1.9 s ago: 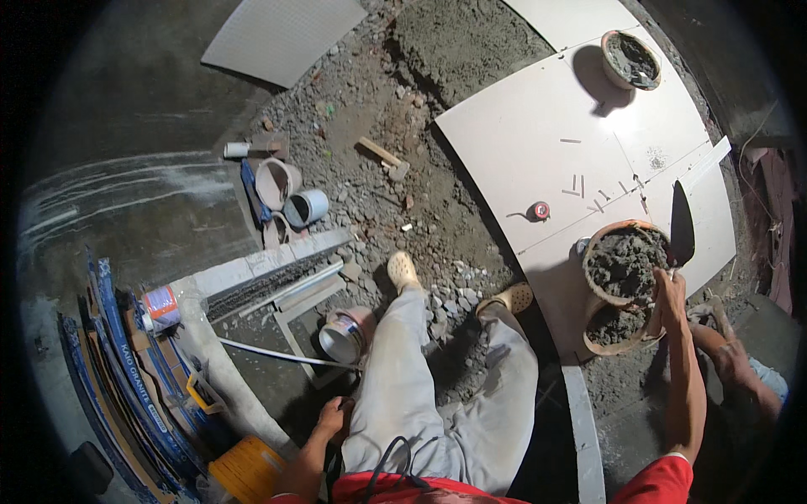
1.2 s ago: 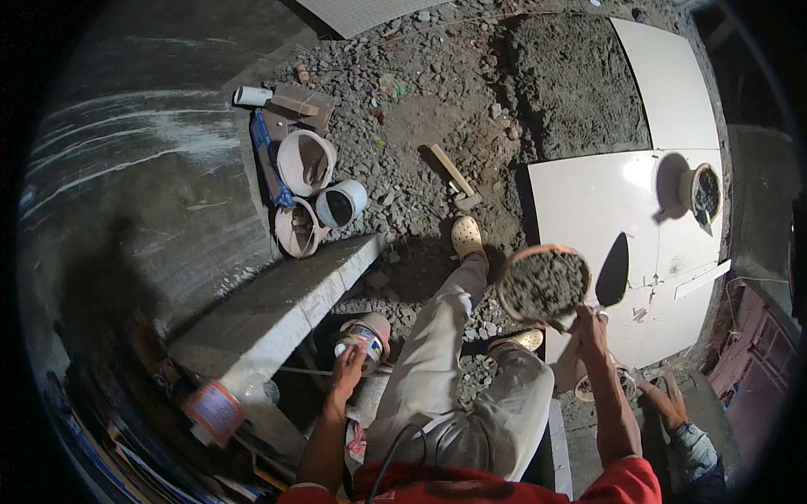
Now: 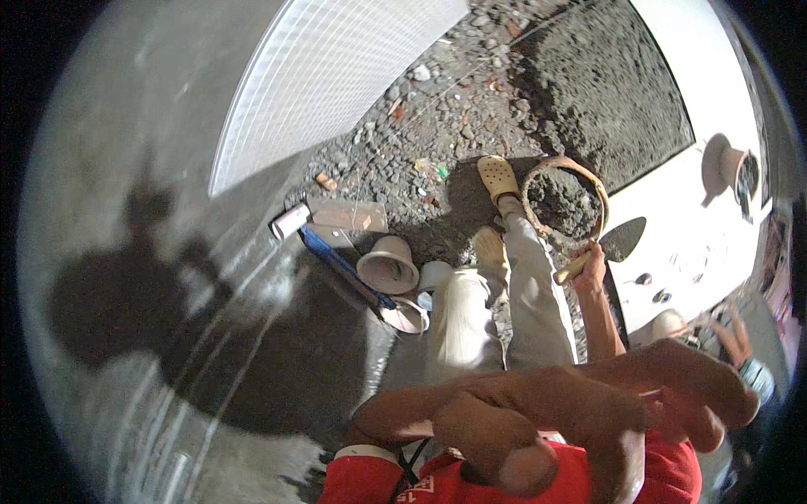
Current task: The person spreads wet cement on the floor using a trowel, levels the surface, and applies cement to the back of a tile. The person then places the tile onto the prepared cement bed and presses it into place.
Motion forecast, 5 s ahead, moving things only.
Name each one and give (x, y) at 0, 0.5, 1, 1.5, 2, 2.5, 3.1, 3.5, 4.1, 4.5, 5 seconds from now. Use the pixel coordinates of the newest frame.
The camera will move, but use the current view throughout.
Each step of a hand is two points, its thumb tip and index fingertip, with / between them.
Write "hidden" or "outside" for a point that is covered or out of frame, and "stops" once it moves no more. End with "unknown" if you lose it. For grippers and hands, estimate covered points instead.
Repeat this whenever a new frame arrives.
orange bucket of cement with yellow handle: (565, 204) (557, 220) (542, 241) (568, 268) (571, 283) (578, 282) stops
steel trowel with wooden handle: (613, 244) (602, 267) (581, 302) (577, 336) (578, 356) (587, 354) (606, 319) (567, 319) (560, 297) (566, 292) (568, 307)
steel-headed hammer with wooden handle: (522, 228) (522, 228) (522, 228) (522, 228) (522, 228) (516, 229) (515, 264) stops
left hand: (533, 427)/(740, 394) (649, 304)/(710, 384) (716, 330)/(701, 397) (669, 347)/(656, 396) (652, 299)/(636, 315) (513, 228)/(530, 220) (528, 252)/(537, 265) (577, 262)/(590, 279) (575, 257)/(589, 275) (577, 257)/(590, 275) (556, 144)/(561, 147)
right hand: (592, 239)/(587, 244) (579, 260)/(572, 263) (568, 290)/(563, 290) (576, 321)/(572, 322) (583, 334)/(581, 329) (587, 336)/(586, 330) (601, 310)/(597, 312) (542, 321)/(544, 328) (551, 297)/(548, 300) (559, 295)/(552, 294) (552, 321)/(548, 319)

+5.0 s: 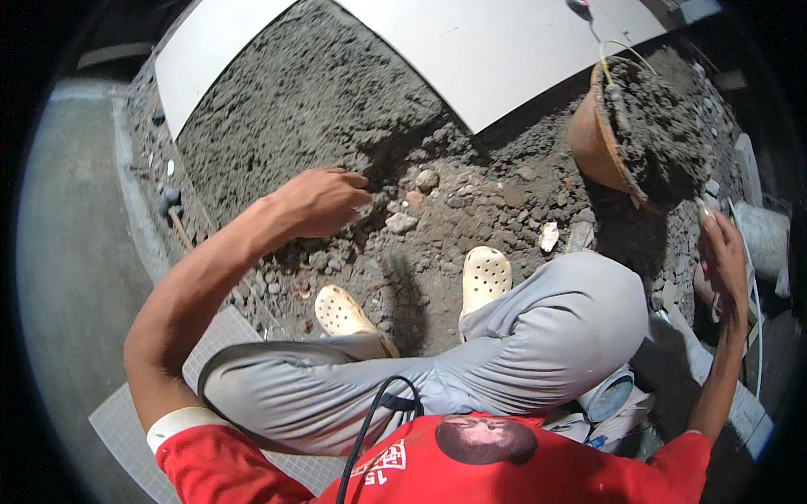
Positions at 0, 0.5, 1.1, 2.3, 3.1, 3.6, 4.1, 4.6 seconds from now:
steel trowel with wooden handle: (680, 170) (528, 192) (700, 147) (653, 163) (709, 140) (399, 191) (296, 252) (655, 101)
left hand: (355, 215)/(367, 200) (290, 237)/(295, 218) (349, 215)/(368, 196) (577, 172)/(612, 135) (291, 207)/(300, 175) (214, 313)/(215, 303) (228, 313)/(231, 303) (236, 249)/(242, 234)
right hand: (706, 216)/(697, 218) (614, 182)/(621, 191) (724, 209)/(725, 201) (663, 174)/(663, 191) (728, 184)/(723, 176) (471, 211)/(478, 185) (298, 202)/(331, 226) (681, 167)/(679, 160)

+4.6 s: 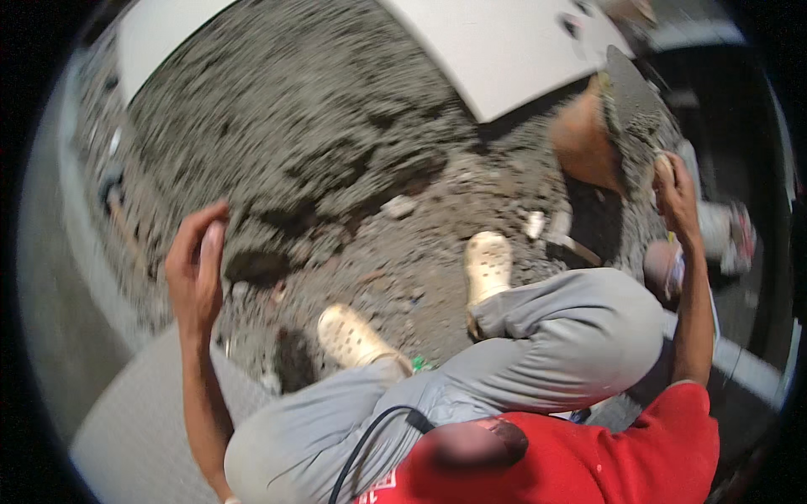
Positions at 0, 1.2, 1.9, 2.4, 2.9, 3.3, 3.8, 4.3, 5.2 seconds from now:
steel trowel with wooden handle: (641, 113) (625, 172) (631, 164) (642, 131) (352, 240) (229, 273) (224, 190) (263, 227) (263, 258)
left hand: (216, 228)/(223, 209) (570, 178)/(602, 146) (577, 169)/(604, 150) (323, 290)/(332, 263) (204, 325)/(199, 312) (179, 274)/(187, 257) (191, 269)/(200, 252) (198, 278)/(204, 258) (197, 276)/(201, 259)
right hand: (659, 165)/(654, 159) (639, 181)/(636, 192) (652, 176)/(643, 183) (677, 180)/(671, 164) (450, 246)/(434, 229) (260, 270)/(261, 304) (280, 186)/(279, 160) (333, 226)/(324, 213) (285, 244)/(314, 235)

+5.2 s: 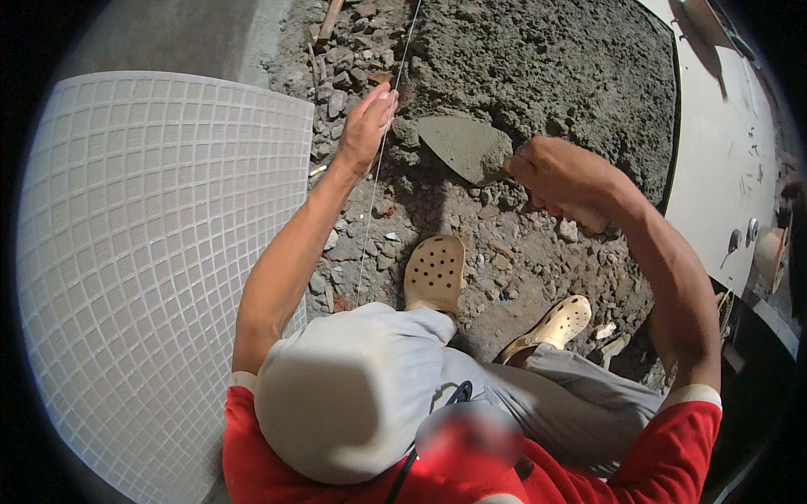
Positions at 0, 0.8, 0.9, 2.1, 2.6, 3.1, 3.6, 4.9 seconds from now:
steel trowel with wooden handle: (479, 152) (682, 223) (699, 238) (681, 360) (679, 355) (677, 357) (695, 369) (567, 227)
left hand: (385, 92)/(390, 84) (375, 78)/(372, 63) (386, 74)/(384, 56) (658, 332)/(683, 331) (659, 334)/(684, 332) (662, 332)/(685, 333) (605, 326)/(619, 321) (419, 177)/(420, 155)
right hand: (514, 168)/(537, 188) (690, 264)/(694, 275) (718, 298)/(717, 306) (677, 378)/(666, 396) (681, 363)/(667, 378) (683, 368)/(671, 376) (688, 407)/(682, 407) (592, 292)/(604, 276)

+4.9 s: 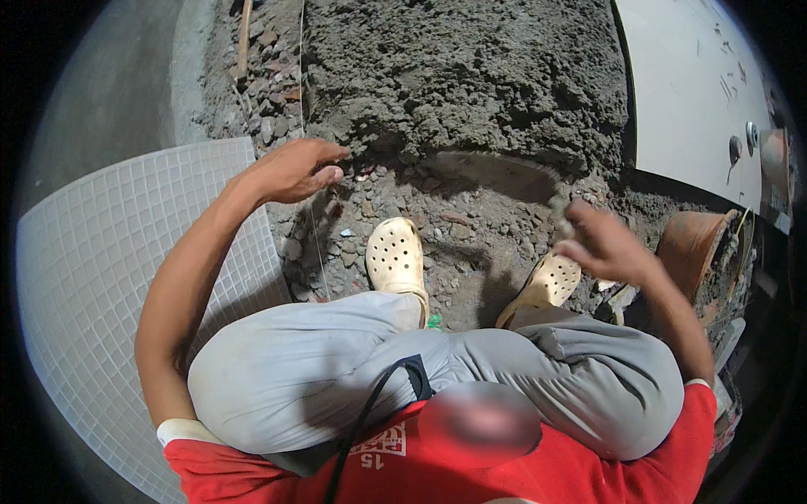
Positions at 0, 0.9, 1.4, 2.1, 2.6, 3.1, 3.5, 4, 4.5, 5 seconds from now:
steel trowel with wooden handle: (513, 176) (578, 174) (547, 185) (462, 124) (578, 131) (609, 154) (617, 176) (603, 181) (641, 113) (537, 80)
left hand: (337, 173)/(340, 152) (356, 148)/(365, 128) (362, 133)/(366, 118) (379, 122)/(378, 106) (376, 113)/(371, 100) (380, 113)/(375, 100) (389, 113)/(384, 97) (399, 116)/(393, 102) (400, 114)/(397, 100) (363, 99)/(364, 85)
right hand: (561, 241)/(573, 220) (575, 237)/(581, 233) (552, 242)/(562, 237) (493, 157)/(482, 177) (583, 159)/(563, 171) (615, 190)/(595, 198) (622, 206)/(605, 215) (610, 217)/(593, 229) (650, 163)/(646, 170) (561, 133)/(569, 123)

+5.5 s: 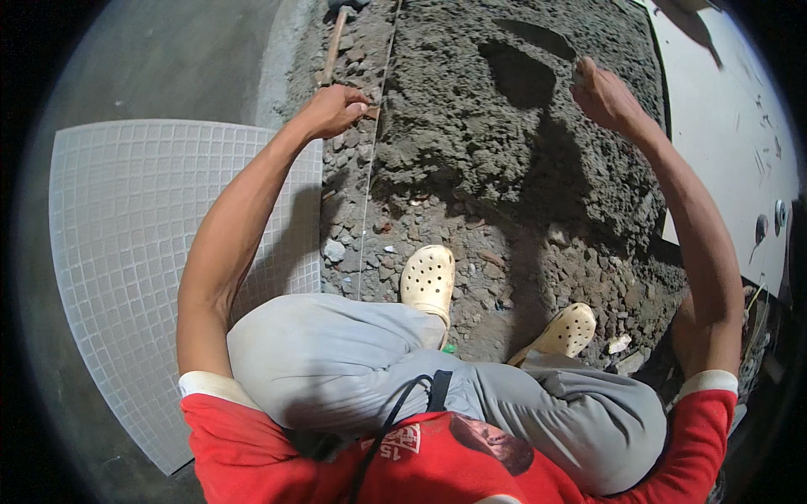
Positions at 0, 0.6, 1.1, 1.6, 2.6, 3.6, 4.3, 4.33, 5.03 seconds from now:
steel trowel with wooden handle: (549, 45) (449, 120) (470, 121) (543, 173) (589, 72) (637, 110) (581, 57) (579, 65) (605, 52)
left hand: (364, 110)/(364, 103) (358, 108)/(356, 105) (350, 114)/(350, 109) (350, 123)/(351, 117) (349, 135)/(348, 129) (353, 134)/(354, 126) stops
right hand: (575, 82)/(582, 73) (503, 148)/(500, 134) (531, 160)/(527, 148) (599, 194)/(598, 185) (609, 98)/(615, 119) (651, 129)/(656, 157) (608, 91)/(610, 85) (606, 104)/(605, 96) (623, 91)/(626, 90)

